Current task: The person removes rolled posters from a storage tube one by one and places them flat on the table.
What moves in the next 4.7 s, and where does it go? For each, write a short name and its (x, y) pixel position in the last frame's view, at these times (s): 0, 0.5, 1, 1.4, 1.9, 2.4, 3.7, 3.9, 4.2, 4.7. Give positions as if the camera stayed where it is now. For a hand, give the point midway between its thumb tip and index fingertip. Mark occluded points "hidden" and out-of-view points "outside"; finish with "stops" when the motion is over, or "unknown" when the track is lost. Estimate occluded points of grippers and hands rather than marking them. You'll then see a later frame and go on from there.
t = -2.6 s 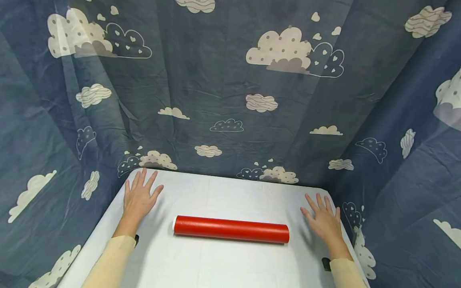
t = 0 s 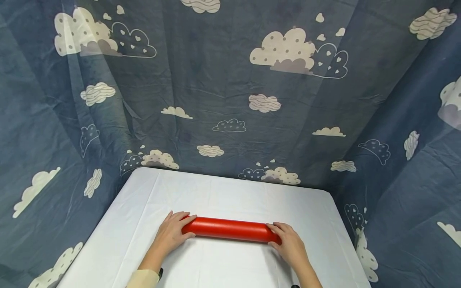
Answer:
red storage tube: (231, 230) (231, 230) (230, 227) (230, 225) (229, 226) (229, 225) (228, 220) stops
right hand: (274, 233) (274, 232) (274, 228) (273, 224) (273, 223) (272, 220) (259, 211) (242, 208) (217, 210) (205, 221)

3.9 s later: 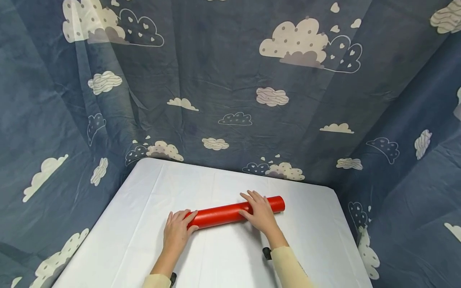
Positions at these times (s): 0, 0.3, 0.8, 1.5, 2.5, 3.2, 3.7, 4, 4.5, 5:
red storage tube: (232, 214) (233, 213) (234, 212) (234, 211) (235, 213) (241, 212) (245, 212) (247, 212) (247, 211) (250, 210)
white rolled poster: hidden hidden hidden (178, 219) (178, 224) (182, 224) (185, 223) stops
left hand: (205, 218) (204, 218) (205, 218) (188, 212) (186, 219) stops
right hand: (246, 202) (221, 204) (209, 213) (208, 215) (208, 217) (216, 216) (220, 215) (222, 215) (222, 214) (225, 214)

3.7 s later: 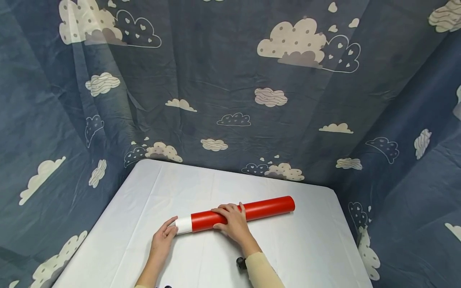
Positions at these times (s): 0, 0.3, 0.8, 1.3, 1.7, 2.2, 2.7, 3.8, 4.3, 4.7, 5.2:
red storage tube: (244, 213) (246, 213) (246, 212) (250, 211) (250, 212) (253, 211) (256, 210) (264, 210) (264, 209) stops
white rolled poster: (184, 225) (185, 224) (185, 224) (186, 224) (187, 224) (188, 225) (190, 224) (195, 224) stops
right hand: (219, 216) (221, 216) (221, 215) (225, 215) (225, 215) (228, 214) (232, 214) (240, 214) (240, 214) (241, 214) (244, 213)

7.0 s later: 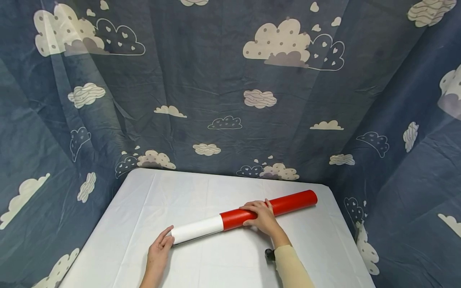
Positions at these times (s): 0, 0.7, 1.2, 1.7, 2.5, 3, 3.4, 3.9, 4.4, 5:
red storage tube: (271, 208) (275, 207) (278, 206) (282, 206) (287, 205) (290, 204) stops
white rolled poster: (197, 229) (200, 228) (202, 228) (203, 227) stops
right hand: (248, 214) (253, 213) (256, 212) (260, 211) (265, 210) (269, 209) (270, 209) unknown

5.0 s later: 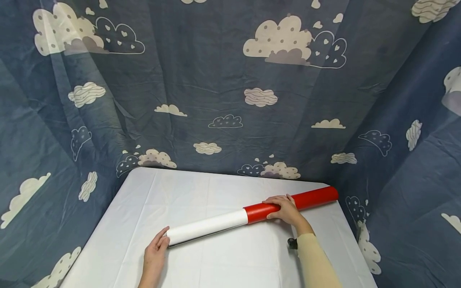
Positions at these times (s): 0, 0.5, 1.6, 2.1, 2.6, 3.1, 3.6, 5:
white rolled poster: (207, 226) (206, 227) (203, 228) (198, 230) (195, 230) (193, 228) (190, 234) (197, 241)
left hand: (176, 230) (175, 230) (168, 232) (158, 234) (152, 235) (147, 233) (143, 225) (157, 211)

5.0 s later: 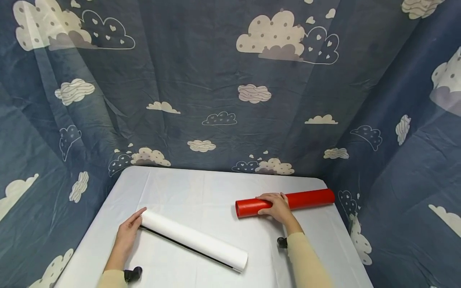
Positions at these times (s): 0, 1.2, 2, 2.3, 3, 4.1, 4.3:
red storage tube: (286, 202) (290, 215) (290, 217) (290, 217) (289, 219) stops
right hand: (263, 204) (262, 203) (262, 204) (262, 204) (260, 201) (263, 199) (271, 198)

